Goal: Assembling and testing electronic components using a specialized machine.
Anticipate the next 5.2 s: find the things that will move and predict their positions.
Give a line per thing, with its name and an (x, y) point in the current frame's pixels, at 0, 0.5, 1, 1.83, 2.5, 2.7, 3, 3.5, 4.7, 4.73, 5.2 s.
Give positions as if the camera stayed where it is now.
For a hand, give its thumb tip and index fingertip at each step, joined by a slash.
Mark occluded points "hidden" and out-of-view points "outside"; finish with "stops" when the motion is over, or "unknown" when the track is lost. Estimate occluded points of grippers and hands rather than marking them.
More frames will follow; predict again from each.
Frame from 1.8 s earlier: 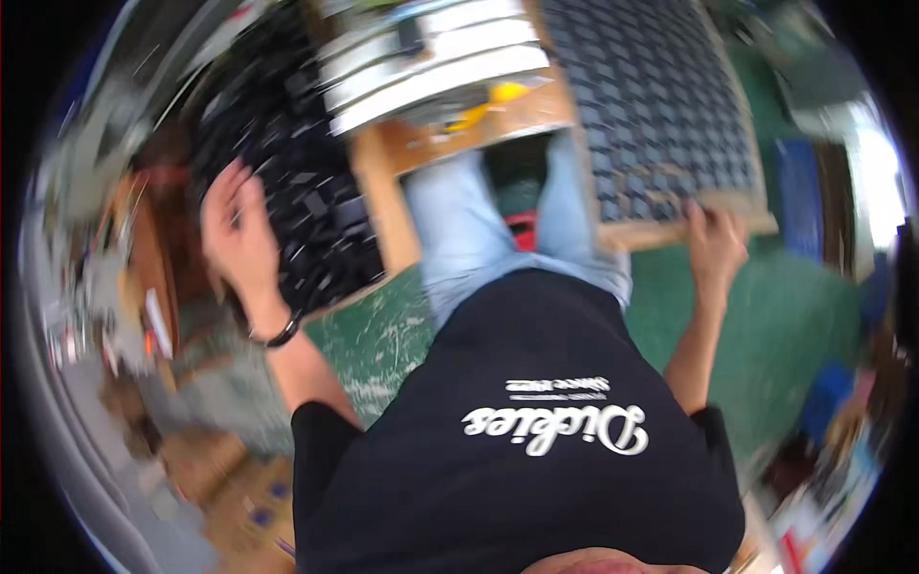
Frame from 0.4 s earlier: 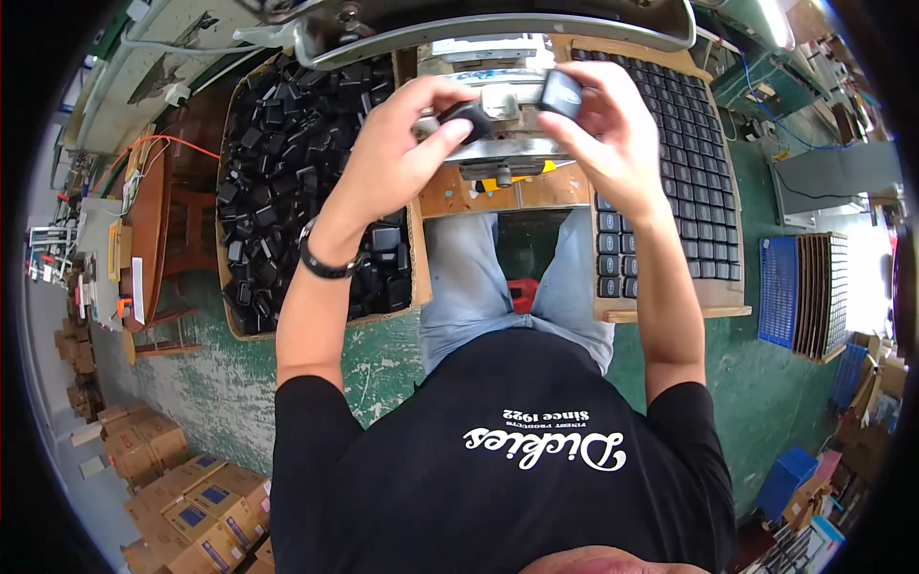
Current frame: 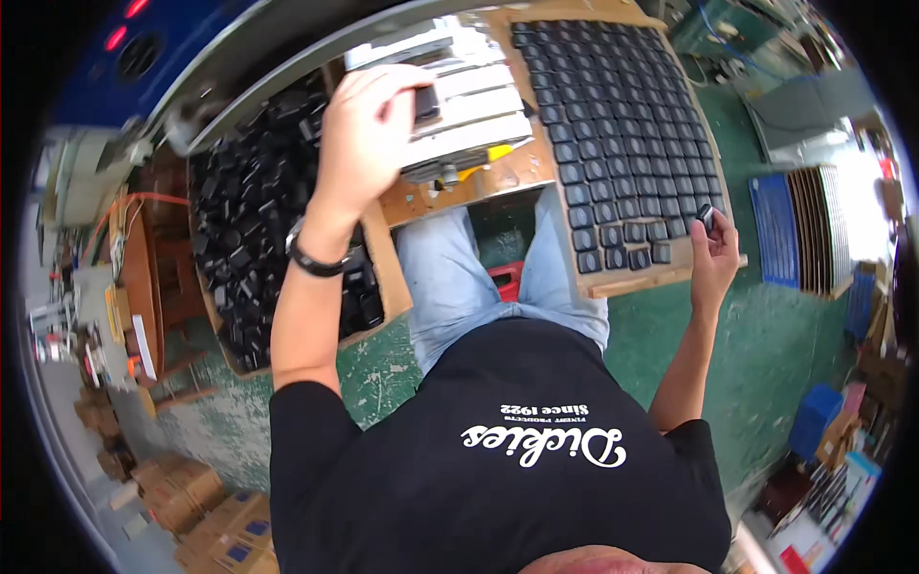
small black plastic shell: (705, 217) (689, 250) (680, 249) stops
small black plastic shell: (425, 100) (421, 103) (421, 103) (421, 103) (682, 172) (724, 235) (703, 243) hidden hidden hidden (688, 243)
small black plastic shell: hidden hidden (290, 241) (263, 216) (419, 100) (416, 101) (411, 103) (411, 103) (545, 64) (566, 77) (727, 244)
left hand: (407, 96)/(426, 78) (358, 201)/(351, 149) (297, 241)/(292, 226) (266, 230)/(256, 220) (416, 105)/(421, 83) (438, 153)/(439, 89) (332, 198)/(324, 155) (282, 232)/(270, 214) (408, 132)/(395, 98) (416, 130)/(407, 90) (444, 178)/(436, 97)
right hand: (691, 223)/(706, 208) (678, 247)/(696, 250) (708, 247)/(710, 243) (465, 122)/(461, 74) (664, 186)/(679, 165) (708, 233)/(725, 234) (695, 244)/(712, 246) (710, 252)/(711, 243) (527, 107)/(536, 57) (550, 112)/(561, 63) (718, 241)/(735, 242)

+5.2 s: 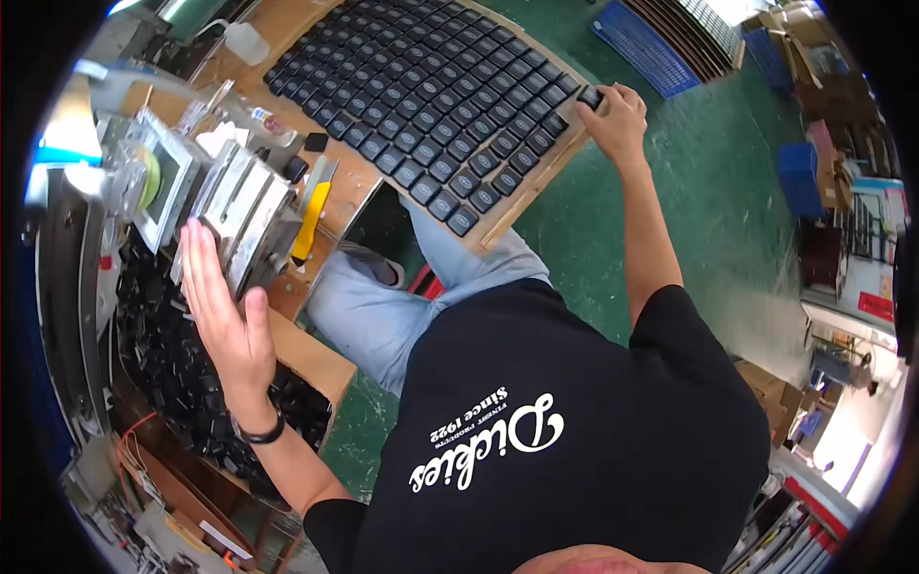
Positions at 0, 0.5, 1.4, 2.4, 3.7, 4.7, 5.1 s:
small black plastic shell: (200, 241) (202, 241) (202, 241) (590, 72) hidden hidden hidden
small black plastic shell: hidden hidden (218, 397) hidden (222, 242) (524, 98) (478, 97)
small black plastic shell: hidden hidden hidden hidden (201, 370) (199, 286) (204, 240)
left hand: (264, 281)/(212, 227) (217, 394)/(198, 396) (217, 409)/(202, 405) (222, 247)/(194, 213) (213, 384)/(190, 367) (276, 264)/(234, 234) (203, 386)/(198, 379)
right hand: (579, 103)/(598, 90) (588, 110)/(590, 100) (284, 165)/(254, 149) (576, 81)/(588, 66) (599, 102)/(601, 88) (529, 92)/(522, 77) (487, 84)/(476, 69)

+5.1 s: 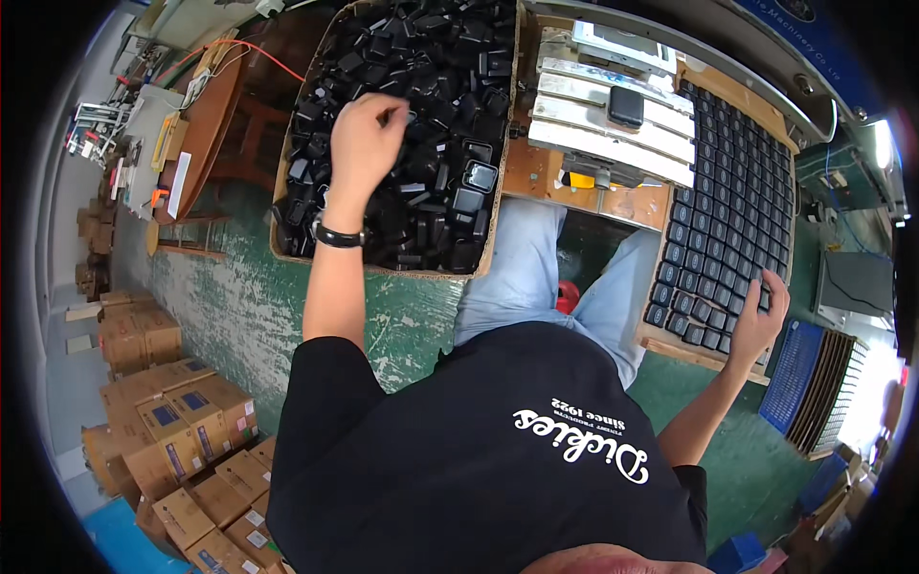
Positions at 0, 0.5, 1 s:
left hand: (410, 114)/(410, 105) (403, 119)/(391, 113) (406, 145)/(401, 127)
right hand: (756, 287)/(763, 274) (689, 210)/(697, 192) (646, 197)/(654, 176)

